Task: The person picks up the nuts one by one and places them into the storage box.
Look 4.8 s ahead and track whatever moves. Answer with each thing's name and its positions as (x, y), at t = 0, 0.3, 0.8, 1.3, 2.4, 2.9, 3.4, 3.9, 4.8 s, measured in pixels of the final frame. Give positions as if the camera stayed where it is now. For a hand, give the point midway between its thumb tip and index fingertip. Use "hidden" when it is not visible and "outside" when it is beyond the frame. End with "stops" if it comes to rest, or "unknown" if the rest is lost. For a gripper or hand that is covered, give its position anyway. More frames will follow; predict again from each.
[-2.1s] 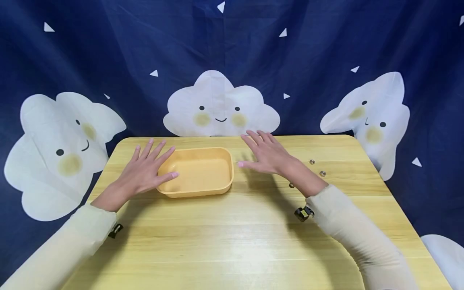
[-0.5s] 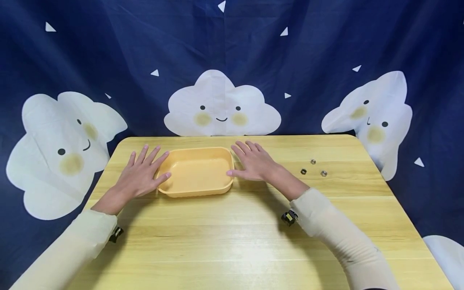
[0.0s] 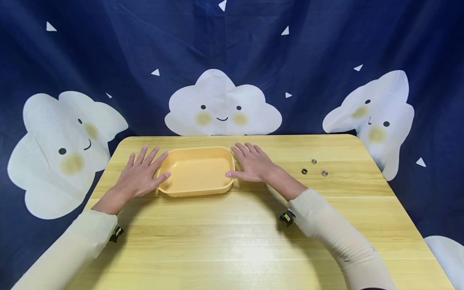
orange plastic storage box: (196, 172) (196, 172) (196, 172) (196, 172) (197, 171) (197, 171) (200, 173) (203, 174) (215, 175)
right hand: (227, 160) (227, 161) (227, 161) (228, 161) (232, 165) (233, 167) (236, 169) (240, 170) (254, 174)

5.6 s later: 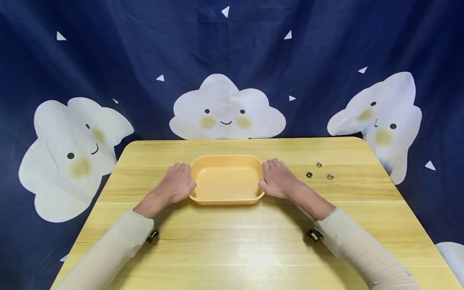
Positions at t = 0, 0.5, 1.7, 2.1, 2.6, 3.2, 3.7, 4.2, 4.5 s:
orange plastic storage box: (227, 180) (233, 180) (243, 181) stops
left hand: (187, 182) (192, 182) (202, 182) stops
right hand: (265, 179) (272, 180) (282, 180) (283, 180) (281, 180) (277, 177) (284, 173) (291, 173) (295, 175)

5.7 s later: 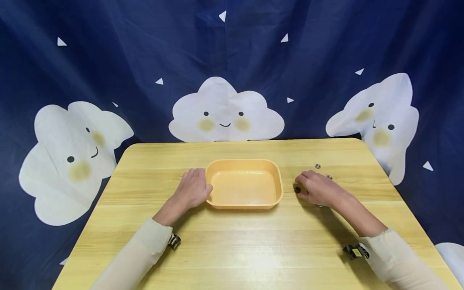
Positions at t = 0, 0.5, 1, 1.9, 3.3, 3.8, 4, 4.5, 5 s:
dark metal hex nut: (297, 190) (297, 190) (298, 189) (297, 189) (294, 186) (294, 183) (293, 181) (288, 177) (281, 174)
right hand: (298, 190) (297, 192) (296, 191) (296, 191) (293, 188) (292, 184) (291, 182) (287, 178) (279, 175)

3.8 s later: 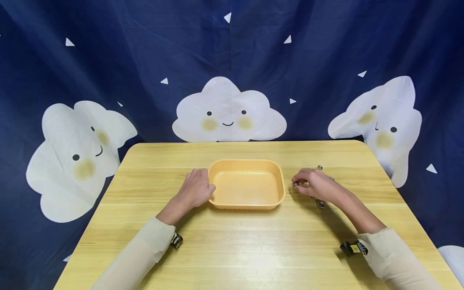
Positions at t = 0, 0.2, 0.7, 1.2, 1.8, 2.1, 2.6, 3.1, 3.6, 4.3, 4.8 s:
dark metal hex nut: (296, 184) (295, 182) (291, 177) (283, 174) (270, 172) (266, 171) (258, 173) (253, 171) (248, 171) (239, 173) (233, 174)
right hand: (294, 185) (294, 182) (289, 179) (281, 176) (268, 173) (264, 173) (256, 175) (251, 173) (246, 173) (238, 174) (231, 177)

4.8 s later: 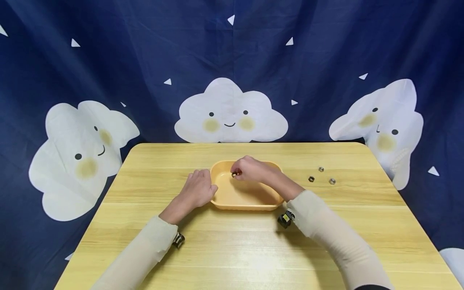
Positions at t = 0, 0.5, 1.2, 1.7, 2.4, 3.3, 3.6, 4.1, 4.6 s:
dark metal hex nut: (235, 174) (230, 176) (227, 178) stops
right hand: (232, 177) (229, 179) (228, 181) (228, 179) (228, 180) (234, 177) (234, 177) (237, 174) (243, 175)

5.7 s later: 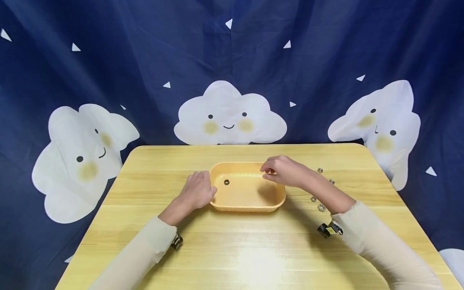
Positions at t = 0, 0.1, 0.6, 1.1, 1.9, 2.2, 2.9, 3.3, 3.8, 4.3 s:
right hand: (262, 175) (265, 175) (277, 173) (286, 174) (293, 178) (296, 181) (302, 187) (306, 191) (308, 198) (310, 202)

